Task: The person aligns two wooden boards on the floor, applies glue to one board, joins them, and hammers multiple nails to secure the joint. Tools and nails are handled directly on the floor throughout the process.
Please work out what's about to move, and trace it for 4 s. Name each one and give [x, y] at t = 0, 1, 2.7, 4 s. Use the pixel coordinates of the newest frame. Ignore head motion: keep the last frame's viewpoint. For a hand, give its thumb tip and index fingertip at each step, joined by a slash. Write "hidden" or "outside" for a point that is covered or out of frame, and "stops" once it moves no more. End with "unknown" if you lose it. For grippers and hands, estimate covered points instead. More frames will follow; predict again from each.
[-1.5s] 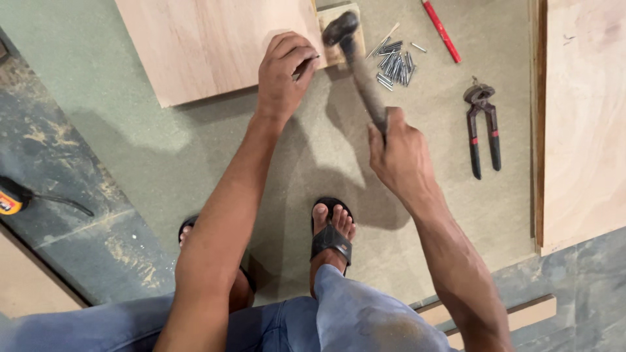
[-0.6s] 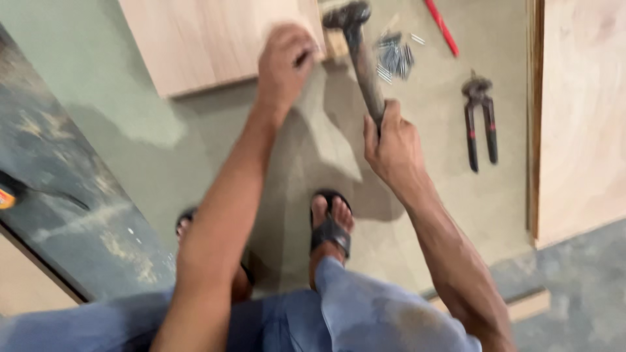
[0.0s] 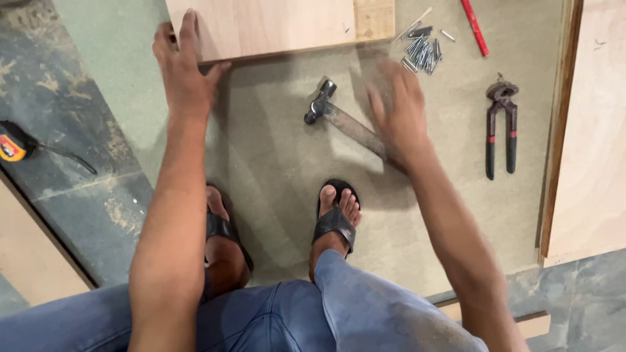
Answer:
wide plywood board: [264, 20] [271, 37] outside outside
left hand: [227, 67]/[189, 15] [217, 64]/[191, 19] [341, 50]/[324, 8] [339, 49]/[322, 1]
right hand: [369, 92]/[381, 63] [350, 50]/[353, 31] [358, 93]/[372, 71] [412, 21]/[422, 13]

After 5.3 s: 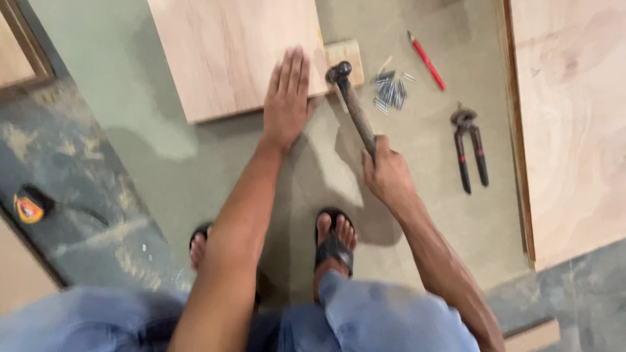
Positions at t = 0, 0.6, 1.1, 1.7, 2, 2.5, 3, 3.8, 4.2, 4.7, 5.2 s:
ball-peen hammer with wooden handle: [358, 117] [364, 126] [356, 115] [420, 155] [365, 107] [344, 120] [354, 170] [341, 184] stops
left hand: [320, 103]/[303, 61] [321, 96]/[304, 56] [322, 94]/[303, 55] [322, 94]/[301, 57] [320, 92]/[302, 56] [320, 93]/[300, 61] [321, 92]/[300, 61] [179, 132]/[169, 102] [135, 112]/[137, 113] [215, 144]/[198, 123] [214, 119]/[197, 89]
right hand: [364, 156]/[377, 145] [362, 156]/[375, 150] [362, 149]/[371, 144] [365, 156]/[368, 159] [359, 145]/[369, 137] [351, 152]/[362, 147] [364, 188]/[377, 177] [365, 86]/[365, 83] [298, 80]/[304, 81] [246, 147]/[246, 147] [248, 141]/[246, 142]

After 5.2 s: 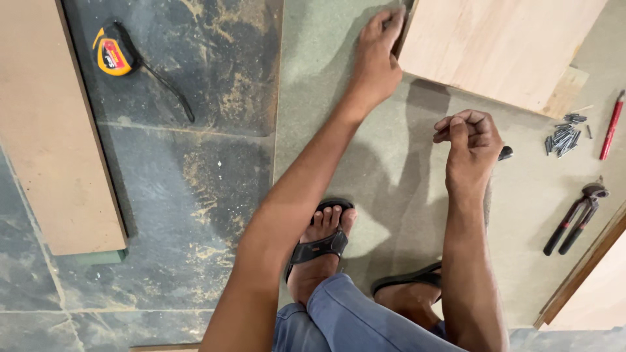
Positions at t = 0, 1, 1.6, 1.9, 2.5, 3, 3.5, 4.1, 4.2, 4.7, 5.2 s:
ball-peen hammer with wooden handle: [488, 196] [488, 196] [488, 196] [488, 196] [488, 196] [488, 196] [488, 196] [488, 196] [488, 196] [494, 199] [518, 170]
small steel nail: [438, 133] [441, 139] [442, 145] [437, 136] hidden hidden hidden [412, 110] [415, 117] [409, 45] [407, 42]
left hand: [387, 55]/[403, 8] [383, 83]/[400, 52] [400, 65]/[402, 54] [397, 63]/[401, 54] [374, 71]/[382, 40] [377, 78]/[381, 49] [393, 39]/[395, 21] [409, 124]/[413, 104] [415, 129]/[418, 111] [405, 55]/[409, 47] [407, 49]/[406, 42]
right hand: [458, 118]/[454, 118] [459, 130]/[457, 129] [461, 132]/[458, 132] [453, 122]/[453, 119] [403, 72]/[415, 64] [394, 74]/[404, 67] [396, 74]/[407, 68] [421, 105]/[432, 93] [423, 113]/[431, 106] [470, 172]/[503, 165] [518, 150]/[520, 133]

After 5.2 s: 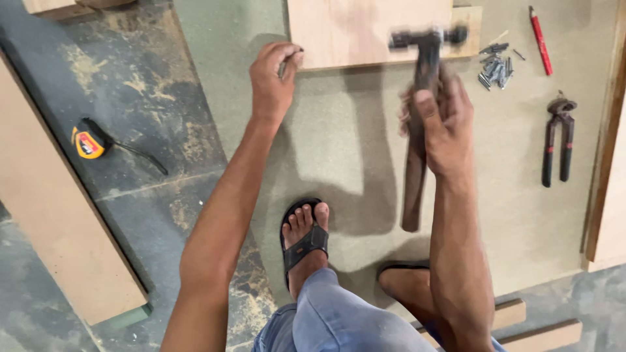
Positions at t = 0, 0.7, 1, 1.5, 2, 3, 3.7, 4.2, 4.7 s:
ball-peen hammer with wooden handle: [421, 122] [365, 86] [337, 92] [338, 90] [348, 89] [378, 95] [338, 94] [353, 91] [372, 91]
left hand: [301, 55]/[299, 50] [300, 60]/[298, 55] [300, 61]/[295, 55] [298, 64]/[294, 58] [296, 63]/[294, 58] [304, 70]/[302, 21] [301, 72]/[300, 22] stops
right hand: [416, 104]/[416, 89] [366, 131]/[382, 110] [350, 130]/[364, 118] [348, 128]/[362, 123] [347, 127]/[359, 117] [368, 137]/[382, 127] [344, 134]/[360, 122] [351, 132]/[364, 123] [360, 136]/[368, 130]

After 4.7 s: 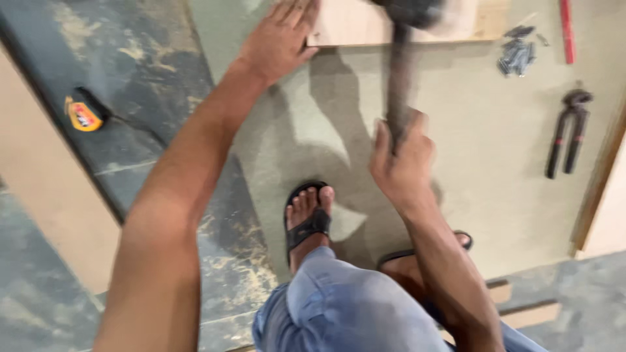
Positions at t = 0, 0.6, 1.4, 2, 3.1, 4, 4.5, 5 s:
ball-peen hammer with wooden handle: [399, 78] [422, 107] [418, 111] [392, 99] [368, 92] [353, 98] [378, 82] [368, 61]
left hand: [323, 50]/outside [323, 45]/outside [362, 98]/[360, 58] [353, 101]/[356, 65] [353, 99]/[360, 69] [353, 100]/[359, 66] [342, 96]/[355, 66] [331, 69]/[311, 41]
right hand: [386, 128]/[394, 121] [379, 124]/[389, 127] [396, 131]/[406, 114] [382, 130]/[394, 110] [373, 121]/[386, 107] [360, 123]/[372, 111] [375, 118]/[388, 108] [394, 97]/[412, 81]

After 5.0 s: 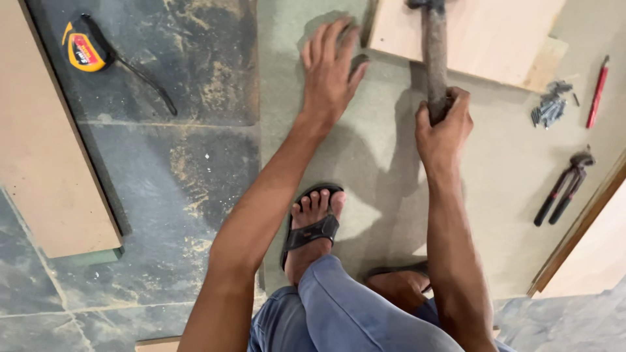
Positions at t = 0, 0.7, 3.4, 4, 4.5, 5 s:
ball-peen hammer with wooden handle: [435, 64] [428, 53] [534, 129] stops
wide plywood board: [468, 29] [468, 29] [456, 65] [501, 76] stops
left hand: [367, 62]/[357, 26] [355, 50]/[361, 37] [423, 33]/[403, 12] [455, 80]/[455, 74] [428, 70]/[429, 62] [418, 69]/[423, 64]
right hand: [425, 105]/[446, 93] [416, 92]/[437, 79] [515, 93]/[528, 87] [472, 113]/[505, 89] [454, 98]/[480, 76] [487, 93]/[484, 88]

